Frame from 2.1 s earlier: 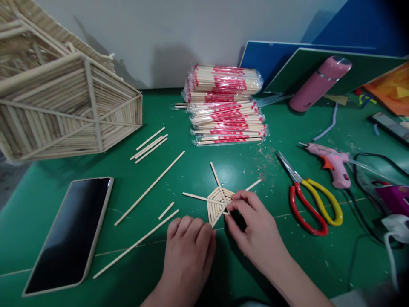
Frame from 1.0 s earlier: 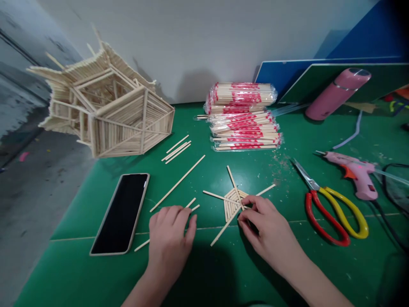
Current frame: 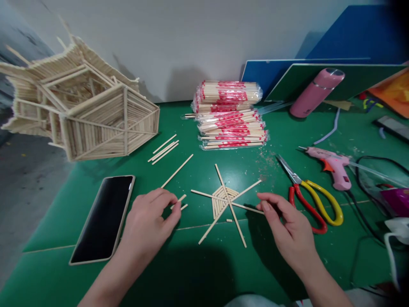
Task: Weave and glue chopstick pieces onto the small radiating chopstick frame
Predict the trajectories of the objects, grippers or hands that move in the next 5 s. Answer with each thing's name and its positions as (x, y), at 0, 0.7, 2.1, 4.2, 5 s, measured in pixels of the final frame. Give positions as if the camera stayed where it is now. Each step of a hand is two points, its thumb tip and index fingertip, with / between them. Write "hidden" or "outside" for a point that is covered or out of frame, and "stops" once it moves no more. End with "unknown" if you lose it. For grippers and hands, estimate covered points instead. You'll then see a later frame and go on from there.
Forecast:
red and yellow scissors: (305, 192) (305, 192) (305, 192) (308, 209) (258, 233)
long wooden chopstick: (154, 229) (155, 230) (154, 210) (177, 243) (197, 220)
short chopstick piece: (179, 201) (232, 223) (189, 209) (181, 209) (181, 209)
left hand: (180, 204)/(178, 208) (183, 225)/(184, 217) (149, 198)/(147, 197) (205, 227)/(211, 218) (220, 211)/(228, 212)
right hand: (264, 207)/(258, 196) (237, 221)/(232, 216) (193, 216)/(185, 213) (305, 222)/(294, 199) (262, 270)/(257, 222)

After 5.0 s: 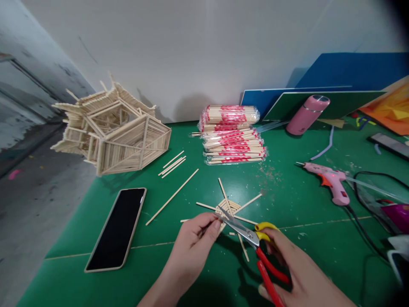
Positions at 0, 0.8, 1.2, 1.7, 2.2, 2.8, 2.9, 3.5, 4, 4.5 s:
red and yellow scissors: (259, 245) (297, 220) (296, 214) (294, 215) (294, 215) (295, 216) (296, 215) (269, 249) (264, 251) (265, 252)
long wooden chopstick: (203, 229) (197, 216) (199, 212) (198, 213) (198, 212) (199, 211) (200, 211) (209, 227) (211, 235) (211, 234)
left hand: (223, 220)/(231, 222) (225, 220)/(228, 221) (227, 219)/(229, 218) (228, 216)/(228, 219) (229, 215)/(229, 219) (228, 215)/(229, 216) (228, 214)/(230, 213) (223, 221)/(224, 225) (228, 228)/(228, 233) (228, 228)/(227, 233)
right hand: (264, 283)/(258, 234) (287, 228)/(298, 211) (286, 228)/(300, 212) (286, 227)/(300, 212) (285, 229)/(299, 212) (284, 229)/(298, 214) (285, 229)/(298, 213) (276, 276)/(273, 237) (269, 275)/(261, 236) (270, 279)/(262, 238)

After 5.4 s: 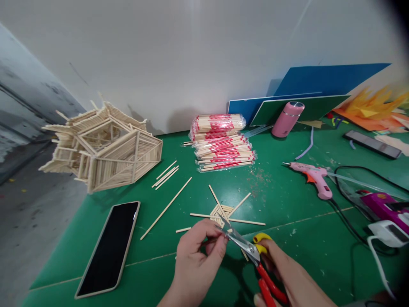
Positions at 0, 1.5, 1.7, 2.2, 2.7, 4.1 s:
left hand: (224, 237)/(224, 244) (228, 225)/(231, 244) (229, 225)/(233, 243) (230, 225)/(232, 242) stops
right hand: (261, 295)/(252, 247) (253, 271)/(252, 245) (255, 270)/(252, 249) (256, 276)/(251, 250) (255, 279)/(251, 250) (258, 280)/(253, 256)

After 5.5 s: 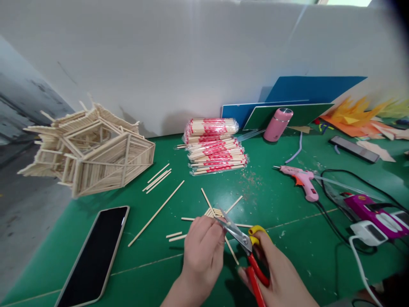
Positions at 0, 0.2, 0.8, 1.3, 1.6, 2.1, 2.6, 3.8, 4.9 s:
red and yellow scissors: (251, 249) (250, 249) (254, 254) (253, 257) (250, 254) (244, 253) (248, 257) (252, 238) (261, 230)
long wooden chopstick: (192, 235) (194, 235) hidden hidden hidden (191, 230) (191, 231) (192, 230) (198, 210)
left hand: (220, 230)/(230, 233) (222, 231)/(232, 235) (226, 230)/(236, 241) (225, 230)/(234, 244) (226, 232)/(233, 239) (224, 228)/(226, 247) (227, 232)/(232, 251) (228, 216)/(230, 230) (207, 208)/(207, 221)
right hand: (245, 270)/(247, 244) (245, 269)/(246, 243) (248, 274)/(250, 250) (250, 275)/(248, 258) (251, 272)/(247, 255) (240, 268)/(243, 244) (247, 280)/(245, 247) (254, 249)/(254, 235) (267, 236)/(268, 214)

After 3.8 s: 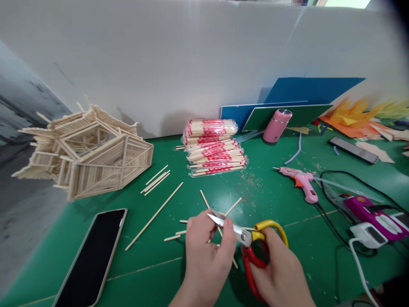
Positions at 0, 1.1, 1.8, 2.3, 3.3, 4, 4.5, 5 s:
red and yellow scissors: (252, 241) (261, 234) (282, 202) stops
pink hot glue gun: (301, 179) (301, 179) (301, 179) (301, 179) (301, 179) (301, 179) (300, 180) (308, 172)
long wooden chopstick: (190, 235) (196, 214) (189, 249) (198, 267) (165, 224) (171, 226) stops
tiny chopstick segment: hidden hidden hidden (214, 260) (250, 231) (221, 243) (215, 248) (209, 253)
left hand: (227, 220)/(229, 234) (206, 212)/(206, 224) (221, 242)/(217, 265) (217, 258)/(201, 286) (193, 204)/(192, 202) (224, 242)/(223, 250) (209, 255)/(216, 256) (212, 265)/(220, 261)
right hand: (253, 253)/(254, 239) (267, 239)/(267, 216) (235, 251)/(226, 240) (214, 267)/(215, 268) (249, 240)/(250, 243) (227, 251)/(219, 248) (297, 187)/(303, 179) unknown

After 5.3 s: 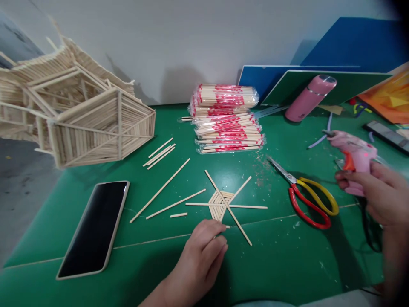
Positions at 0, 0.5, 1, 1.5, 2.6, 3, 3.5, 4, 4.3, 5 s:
pink hot glue gun: (353, 153) (276, 213) (277, 226) (272, 225) (270, 225) (270, 225) (271, 223) stops
left hand: (222, 249)/(231, 246) (220, 243)/(228, 241) (221, 243)/(229, 240) stops
right hand: (340, 168)/(335, 169) (288, 239)/(277, 230) (283, 256)/(272, 238) (280, 257)/(272, 239) (281, 257)/(273, 240) (280, 256)/(273, 243) (280, 255)/(272, 241) (281, 253)/(272, 241) (280, 252)/(269, 237) (281, 250)/(273, 242)

